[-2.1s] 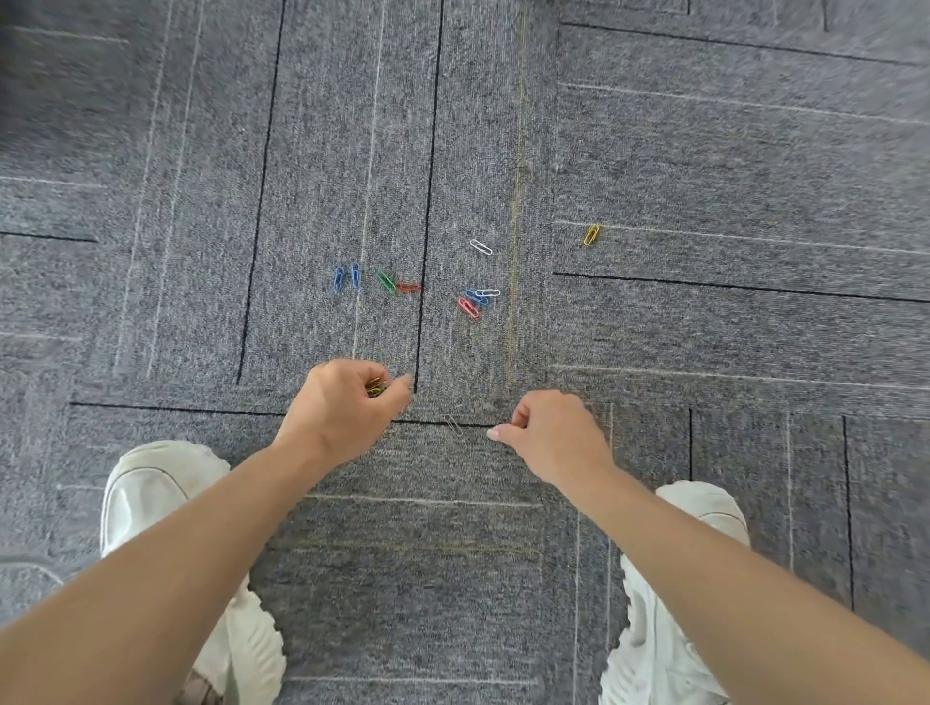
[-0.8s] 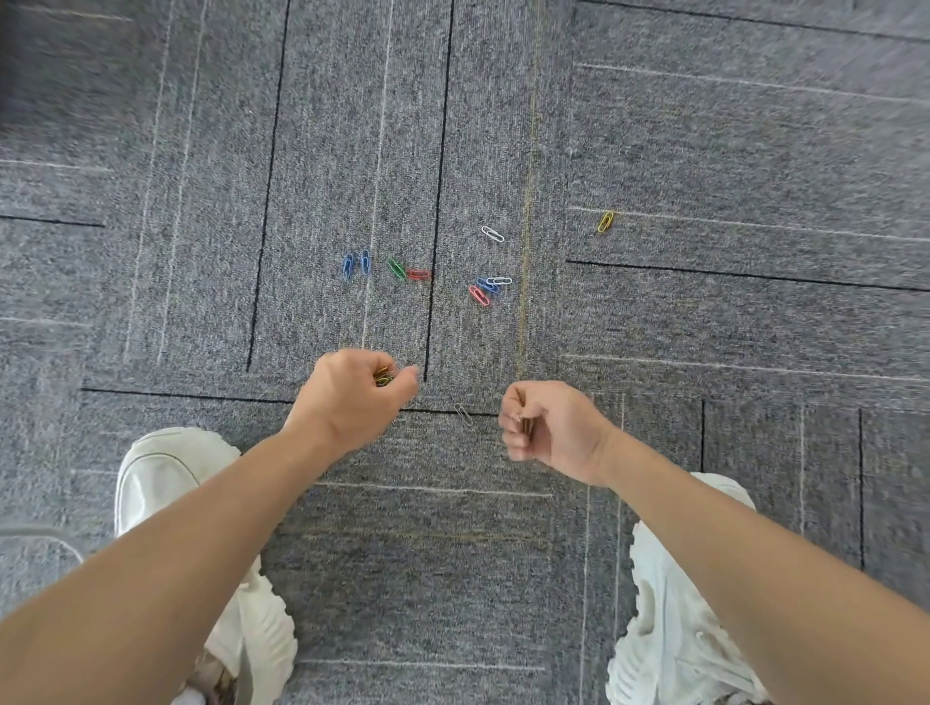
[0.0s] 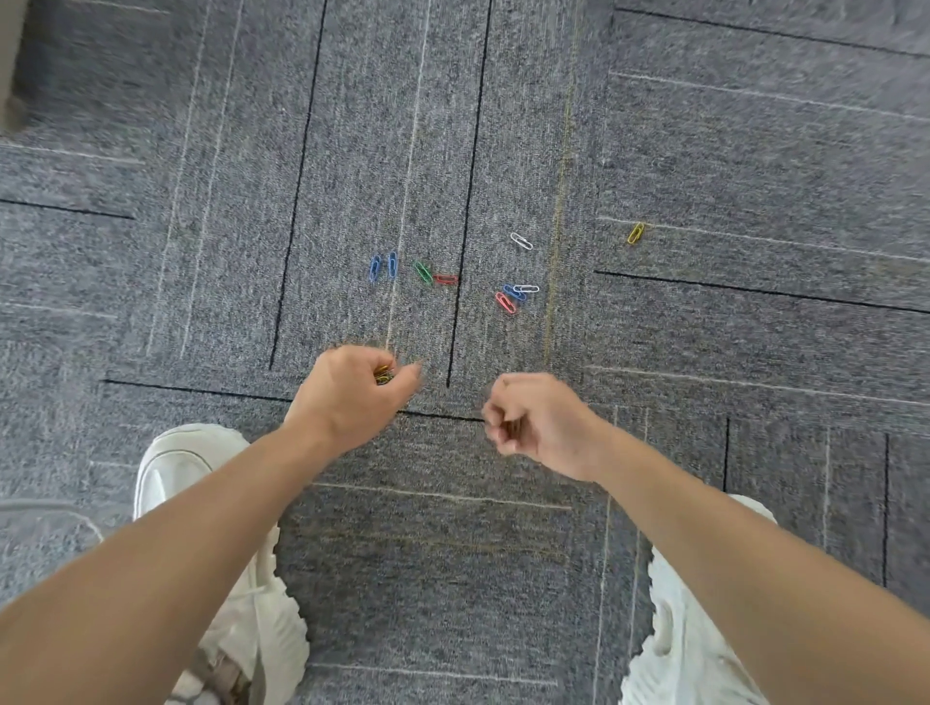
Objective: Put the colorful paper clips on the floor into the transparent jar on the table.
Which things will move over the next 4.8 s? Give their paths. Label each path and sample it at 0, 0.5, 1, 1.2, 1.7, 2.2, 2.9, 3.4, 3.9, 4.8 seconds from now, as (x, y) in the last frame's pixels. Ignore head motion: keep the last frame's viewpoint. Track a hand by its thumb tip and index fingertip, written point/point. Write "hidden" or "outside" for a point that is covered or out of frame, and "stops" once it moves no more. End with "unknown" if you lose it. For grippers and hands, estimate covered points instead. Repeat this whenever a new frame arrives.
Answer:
bunch of colorful paper clips: (384, 375) (382, 372) (376, 373) (375, 367) (385, 359) (387, 360) (387, 356) (382, 355) (376, 348) (395, 320)
bunch of colorful paper clips: (513, 427) hidden hidden hidden (556, 296) hidden hidden hidden (545, 285) hidden
white paper clip: (526, 288) (524, 296) (522, 305) (522, 308) hidden hidden hidden hidden hidden hidden
pinkish-red paper clip: (504, 302) (504, 302) (504, 302) (504, 302) (504, 302) (504, 302) (504, 302) (467, 322) (545, 271) hidden
left hand: (416, 363)/(385, 403) (412, 362)/(382, 401) (410, 361)/(375, 399) (407, 358)/(378, 395) (416, 347)/(385, 383) (418, 348)/(389, 383) (418, 342)/(386, 384) (412, 344)/(385, 382) (406, 334)/(378, 372) (428, 309)/(413, 342)
right hand: (507, 424)/(506, 413) (501, 294)/(526, 307) (487, 313)/(526, 304) (505, 319)/(535, 318) (532, 286)/(540, 288) (500, 319)/(517, 336) (530, 319)/(529, 324) (481, 321)/(485, 320) (554, 297)/(549, 268) (642, 232)/(656, 230)

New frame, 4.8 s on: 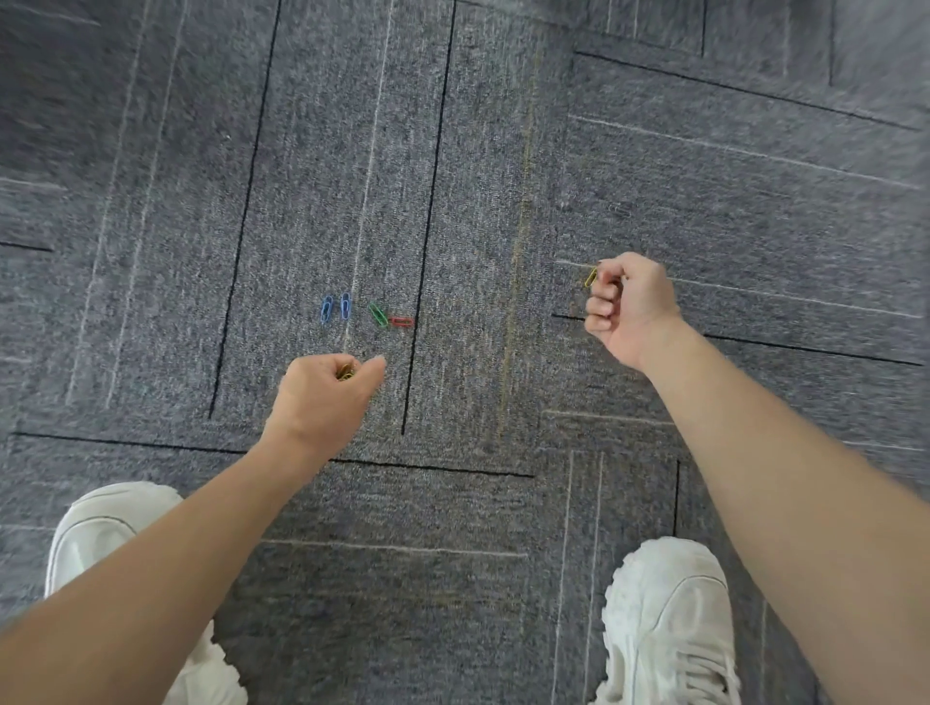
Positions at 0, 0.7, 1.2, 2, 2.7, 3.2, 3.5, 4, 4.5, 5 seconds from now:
bunch of colorful paper clips: (346, 372) (356, 373) (359, 375) (345, 371) (295, 388) (267, 397) (255, 400) (240, 405) (225, 395) hidden
bunch of colorful paper clips: hidden hidden (640, 295) hidden hidden hidden hidden hidden hidden (449, 369)
yellow paper clip: (590, 276) (627, 286) (656, 294) hidden hidden hidden hidden hidden hidden hidden
left hand: (381, 359)/(365, 395) (395, 358)/(378, 397) (396, 362)/(376, 399) (383, 360)/(373, 385) (332, 376)/(318, 410) (306, 383)/(293, 415) (296, 385)/(283, 417) (280, 387)/(260, 422) (263, 382)/(246, 416) (173, 288)/(103, 332)
right hand: (598, 281)/(611, 281) (587, 285)/(585, 302) (641, 261)/(643, 275) (566, 329)/(569, 317) (409, 342)/(421, 351) (385, 305)/(396, 319) (363, 320)/(371, 332) (313, 286)/(350, 312) (310, 309)/(321, 317) (438, 374)/(440, 336)

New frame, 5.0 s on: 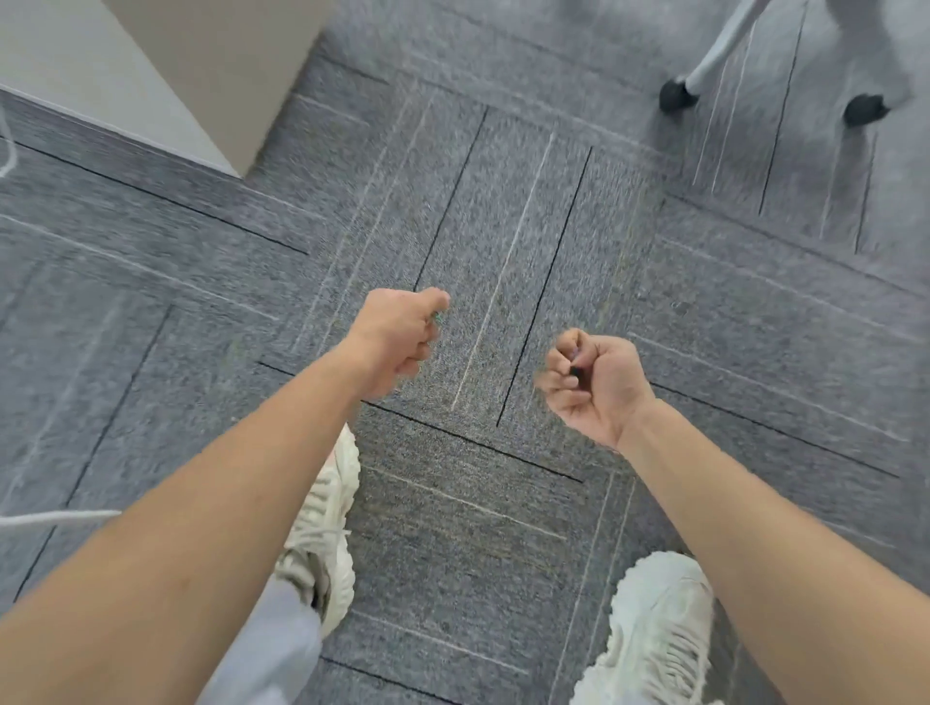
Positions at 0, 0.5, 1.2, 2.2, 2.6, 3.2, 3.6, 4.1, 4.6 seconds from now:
bunch of colorful paper clips: (580, 376) (691, 620) hidden hidden hidden hidden hidden hidden hidden
right hand: (572, 378)/(578, 358) (596, 583)/(676, 644) unknown

